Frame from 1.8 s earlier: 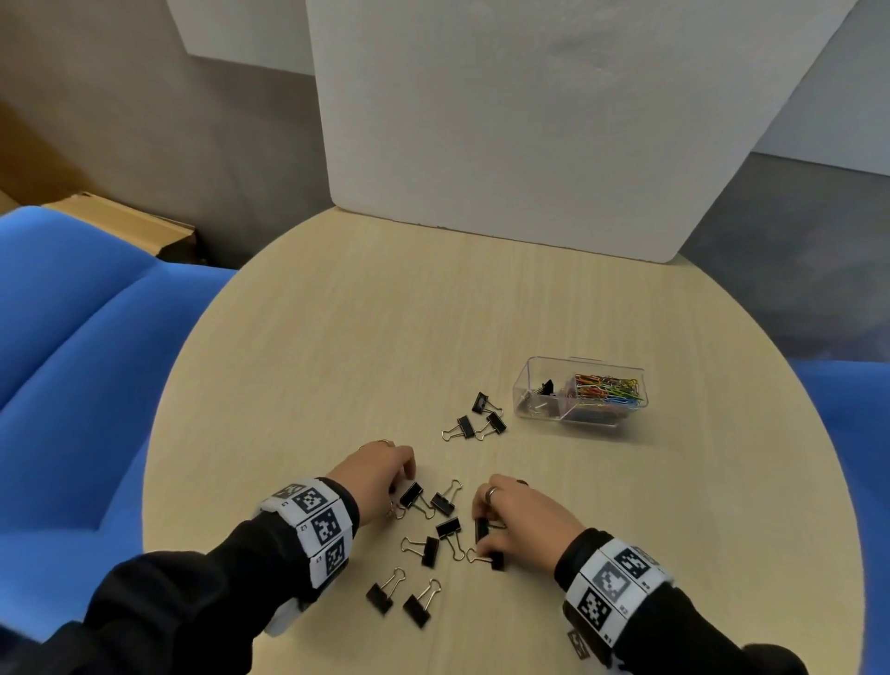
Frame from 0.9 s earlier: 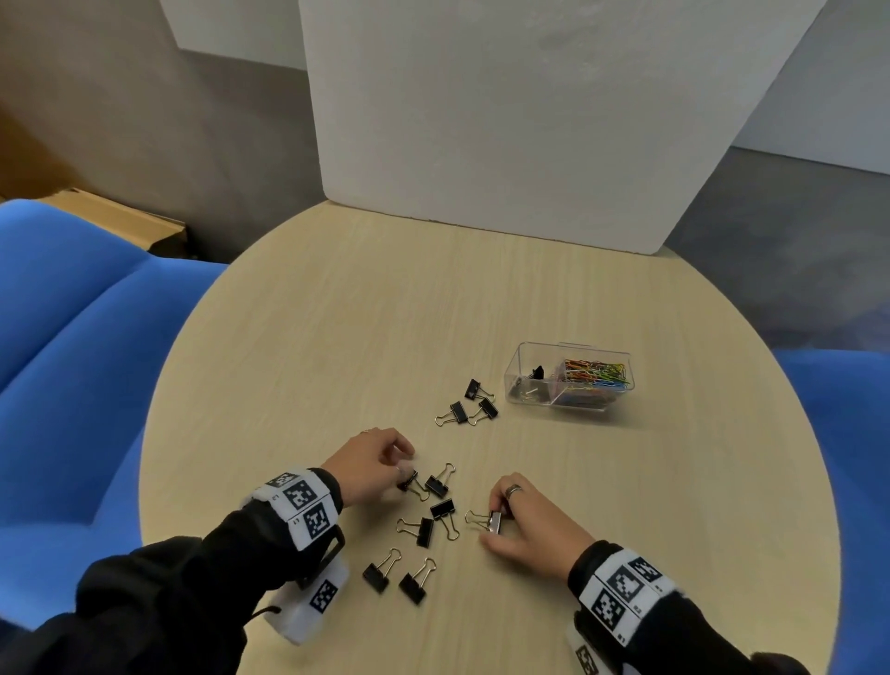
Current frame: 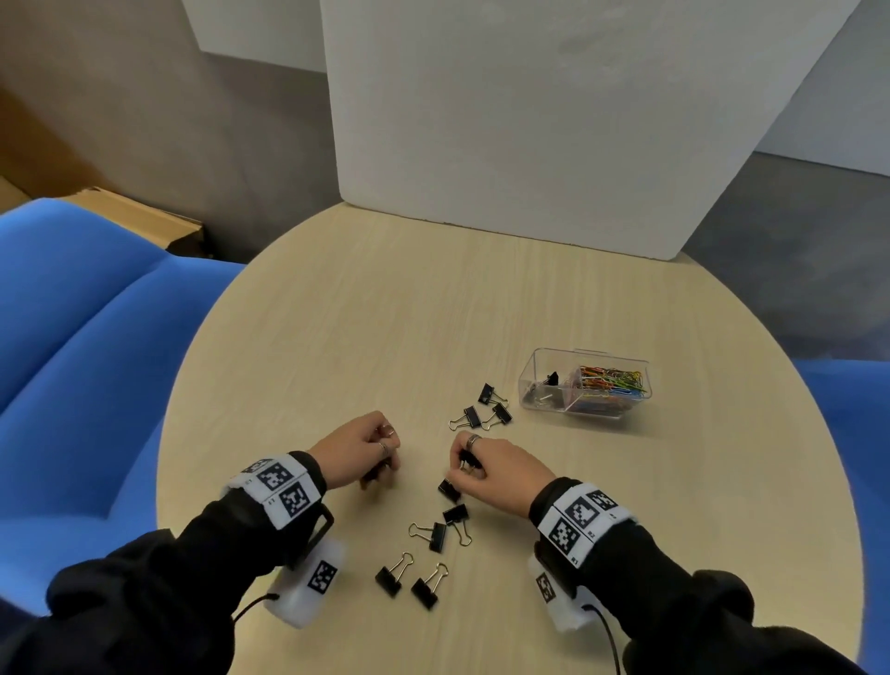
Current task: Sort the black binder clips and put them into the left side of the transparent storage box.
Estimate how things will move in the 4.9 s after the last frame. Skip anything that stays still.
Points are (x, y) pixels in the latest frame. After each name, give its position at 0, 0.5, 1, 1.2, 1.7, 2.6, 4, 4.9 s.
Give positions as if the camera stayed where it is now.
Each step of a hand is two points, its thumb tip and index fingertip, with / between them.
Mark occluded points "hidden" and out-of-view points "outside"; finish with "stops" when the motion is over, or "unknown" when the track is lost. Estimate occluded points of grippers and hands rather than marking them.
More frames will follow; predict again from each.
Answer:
black binder clip: (374, 470) (381, 432) (389, 431) (393, 433) (468, 437) hidden hidden hidden
black binder clip: (449, 488) (448, 497) (451, 494) (455, 495) (495, 417) hidden hidden hidden
black binder clip: (456, 518) (456, 518) (456, 518) (456, 518) (456, 518) (456, 518) (456, 518) (485, 522)
black binder clip: (389, 580) (389, 580) (389, 580) (389, 580) (389, 580) (389, 580) (389, 580) (385, 556)
black binder clip: (470, 459) (468, 470) (459, 473) (468, 474) hidden hidden hidden hidden
black binder clip: hidden (382, 447) (391, 444) (397, 446) (474, 450) hidden hidden hidden
left hand: (390, 440)/(394, 446) (392, 395)/(409, 419) (395, 399)/(418, 418) (399, 401)/(422, 419) (475, 409)/(496, 417) (551, 354)/(588, 365) (497, 350)/(510, 354) (385, 569)/(416, 522)
right hand: (446, 472)/(451, 466) (452, 497)/(448, 477) (441, 505)/(450, 476) (452, 494)/(457, 479) (480, 421)/(481, 412) (605, 375)/(600, 329) (594, 392)/(599, 338) (476, 528)/(480, 513)

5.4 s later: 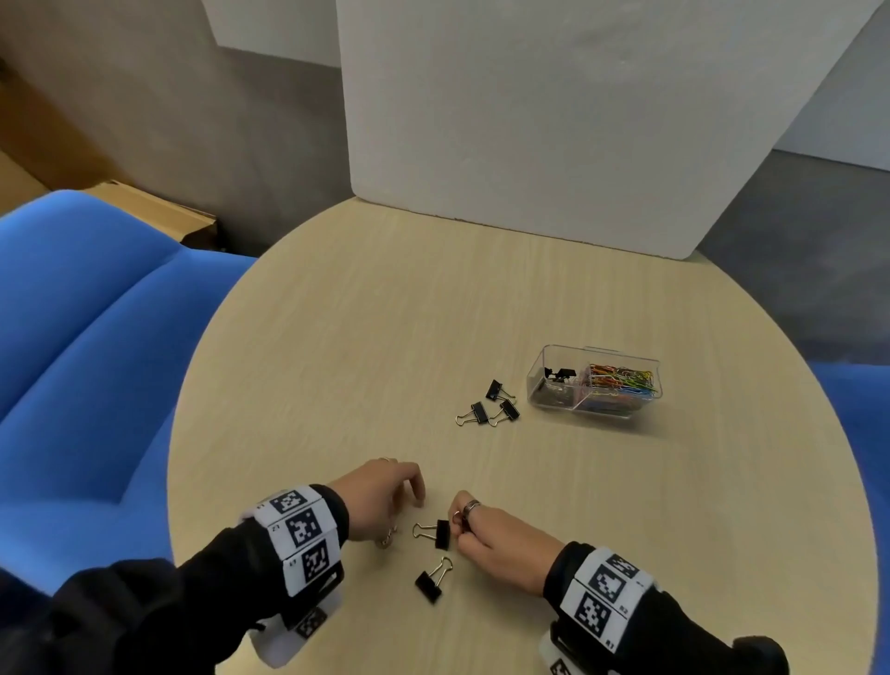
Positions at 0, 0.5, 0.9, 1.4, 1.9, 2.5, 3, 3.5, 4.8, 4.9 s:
black binder clip: (439, 533) (439, 533) (443, 524) (505, 423) hidden hidden hidden hidden hidden hidden
black binder clip: (430, 585) (442, 588) (515, 492) (564, 412) hidden hidden hidden hidden hidden hidden
black binder clip: (508, 411) (508, 411) (508, 411) (508, 411) (508, 411) (508, 411) (508, 411) (508, 411) (595, 363) (592, 361)
left hand: (386, 529)/(423, 498) (406, 488)/(433, 501) (448, 535)/(447, 500) (525, 392)/(545, 392) (570, 380)/(603, 381) (559, 357)/(583, 362) (559, 334)/(567, 341) (483, 365)/(485, 358) (516, 407)/(512, 386) (519, 404)/(509, 385)
right hand: (452, 534)/(453, 534) (440, 590)/(433, 563) (509, 503)/(512, 480) (557, 423)/(568, 401) (558, 421)/(548, 371) (613, 391)/(606, 337) (617, 386)/(608, 334) (621, 411)/(602, 360) (590, 370)/(595, 353) (585, 366)/(590, 350)

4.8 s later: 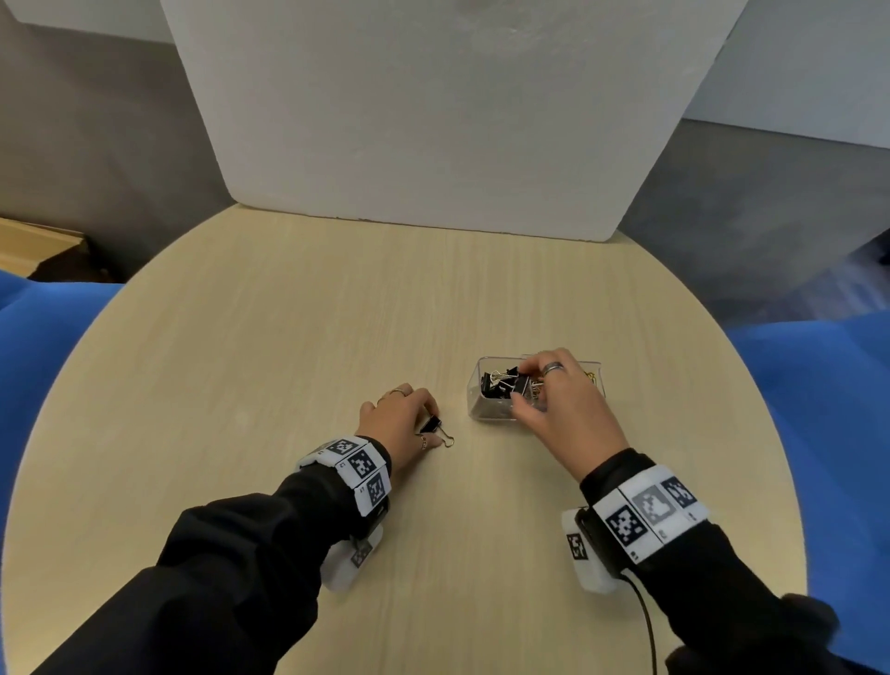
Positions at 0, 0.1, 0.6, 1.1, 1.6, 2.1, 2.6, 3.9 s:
black binder clip: (432, 426) (431, 425) (432, 394) hidden hidden hidden hidden hidden
left hand: (442, 434)/(437, 409) (445, 431)/(434, 408) (449, 404)/(437, 384) (505, 371)/(510, 356) (494, 343)/(518, 340) (541, 355)/(541, 343) (515, 377)/(526, 367) (452, 404)/(452, 355)
right hand: (512, 392)/(516, 371) (506, 386)/(512, 366) (515, 392)/(534, 342) (536, 398)/(545, 345) (537, 397)/(546, 344) (537, 397)/(545, 347) (536, 396)/(544, 348) (491, 457)/(479, 415)

